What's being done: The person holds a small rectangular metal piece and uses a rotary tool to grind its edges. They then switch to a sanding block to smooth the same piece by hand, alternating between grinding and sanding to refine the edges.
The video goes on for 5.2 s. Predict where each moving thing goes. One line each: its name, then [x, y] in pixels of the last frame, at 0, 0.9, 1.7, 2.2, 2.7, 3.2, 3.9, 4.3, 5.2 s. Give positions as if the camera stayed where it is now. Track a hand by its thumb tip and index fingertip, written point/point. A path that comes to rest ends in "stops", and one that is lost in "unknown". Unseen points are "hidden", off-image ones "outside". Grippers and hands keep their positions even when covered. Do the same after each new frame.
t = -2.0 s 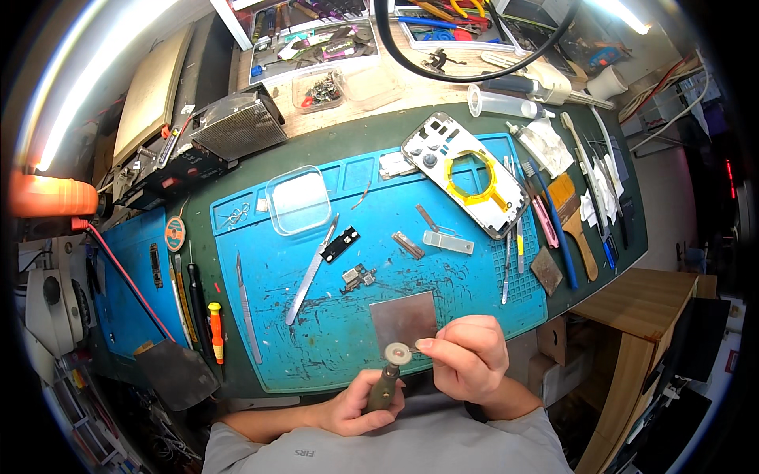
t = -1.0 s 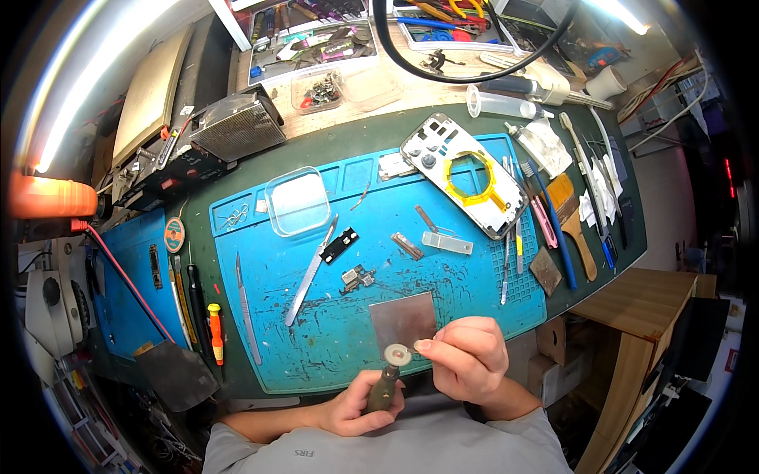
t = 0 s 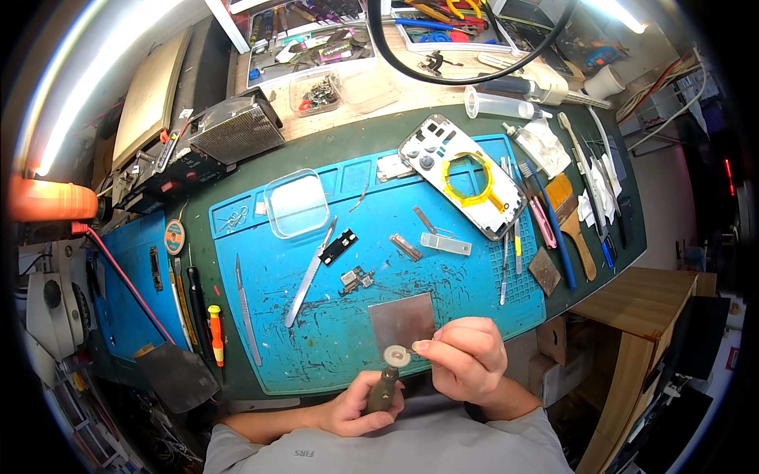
small rectangular metal piece: [410, 348] [412, 347] [437, 327] [436, 316] [439, 299] [443, 301] [417, 346] stops
right hand: [428, 337]/[415, 345] [428, 337]/[417, 346] [432, 329]/[438, 326] [436, 328]/[440, 314] [443, 314]/[448, 299] [464, 319]/[454, 298] [429, 350]/[419, 336] stops

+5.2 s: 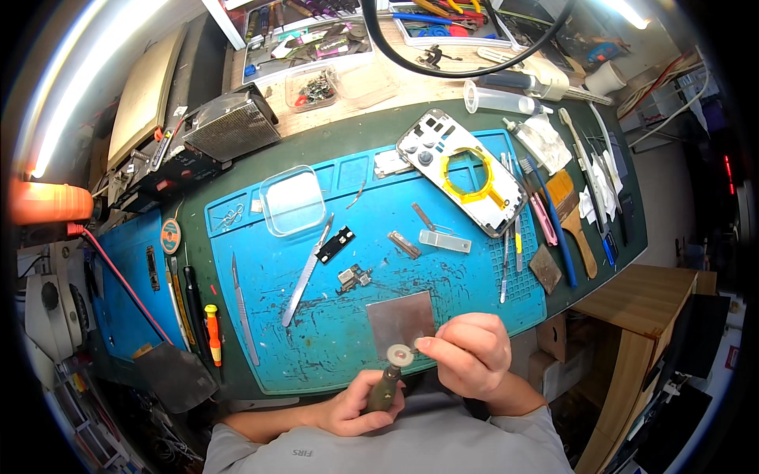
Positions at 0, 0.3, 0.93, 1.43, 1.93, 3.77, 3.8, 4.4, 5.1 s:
small rectangular metal piece: [414, 347] [415, 348] [414, 348] [413, 348] [412, 348] [460, 291] [463, 292] [463, 292] hidden
right hand: [430, 352]/[417, 339] [432, 353]/[416, 339] [431, 352]/[416, 339] [432, 352]/[416, 339] [432, 353]/[416, 340] [458, 307]/[467, 286] [459, 307]/[470, 287] [464, 306]/[477, 288] [483, 275]/[479, 259]

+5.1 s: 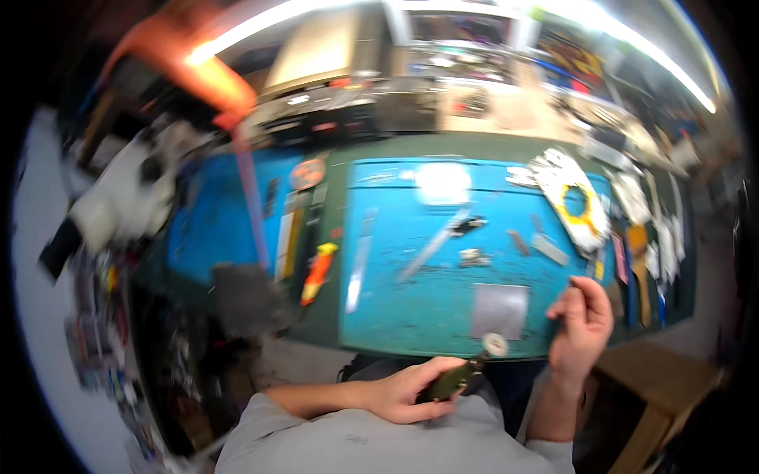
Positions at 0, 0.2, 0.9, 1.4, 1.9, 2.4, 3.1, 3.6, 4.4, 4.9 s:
dark green rotary tool with grinding disc: [455, 378] [284, 354] [201, 244] stops
small rectangular metal piece: hidden hidden [548, 287] [553, 292] [551, 321] [519, 324] stops
dark gray sandpaper sheet: [250, 300] [250, 300] [250, 300] [231, 279] [436, 297] [440, 301] [435, 305] stops
left hand: [440, 410]/[466, 370] [320, 378]/[289, 331] [203, 272]/[188, 250] [226, 302]/[234, 275] [461, 335]/[484, 316] [493, 363]/[490, 316] [488, 367]/[492, 323] stops
right hand: [567, 291]/[567, 277] [573, 285]/[572, 275] [551, 297]/[551, 285] [555, 300]/[554, 290] [550, 327]/[554, 318] [528, 335]/[532, 326] [525, 354]/[518, 327] [522, 360]/[517, 330] [519, 363]/[521, 332] [520, 358]/[521, 326]

